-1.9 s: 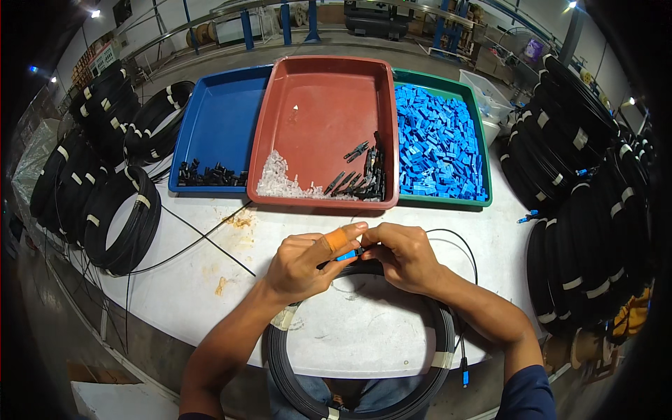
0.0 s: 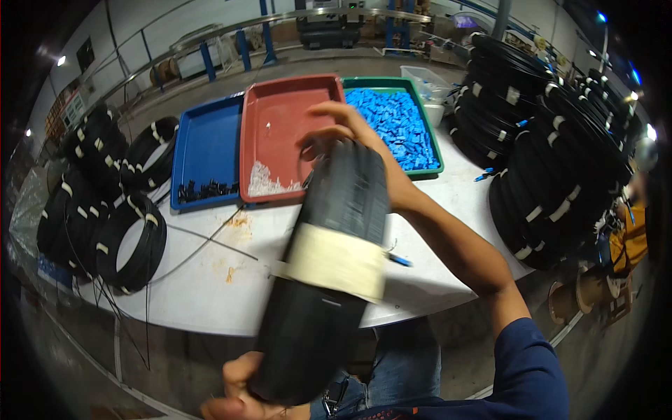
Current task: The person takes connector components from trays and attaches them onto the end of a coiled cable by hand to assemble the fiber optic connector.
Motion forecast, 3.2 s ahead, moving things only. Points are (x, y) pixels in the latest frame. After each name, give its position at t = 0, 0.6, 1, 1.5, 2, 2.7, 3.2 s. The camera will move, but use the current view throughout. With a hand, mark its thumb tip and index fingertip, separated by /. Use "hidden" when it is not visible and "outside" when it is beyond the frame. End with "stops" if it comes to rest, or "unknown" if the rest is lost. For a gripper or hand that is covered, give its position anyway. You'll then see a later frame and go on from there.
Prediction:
black coiled cable with tape bands and blue connectors: (323, 271) (361, 312) (359, 312) (354, 307) (362, 309) stops
left hand: (283, 376)/(250, 392) (364, 398)/(380, 404) (370, 390)/(388, 391) (375, 381)/(366, 345) (330, 194)/(328, 178) (290, 231)/(309, 225) (311, 273)/(308, 247)
right hand: (321, 187)/(308, 121) (392, 256)/(380, 223) (420, 216)/(401, 189) (385, 183)/(375, 159) (368, 257)/(372, 174) (369, 220)/(357, 190) (377, 232)/(364, 219)

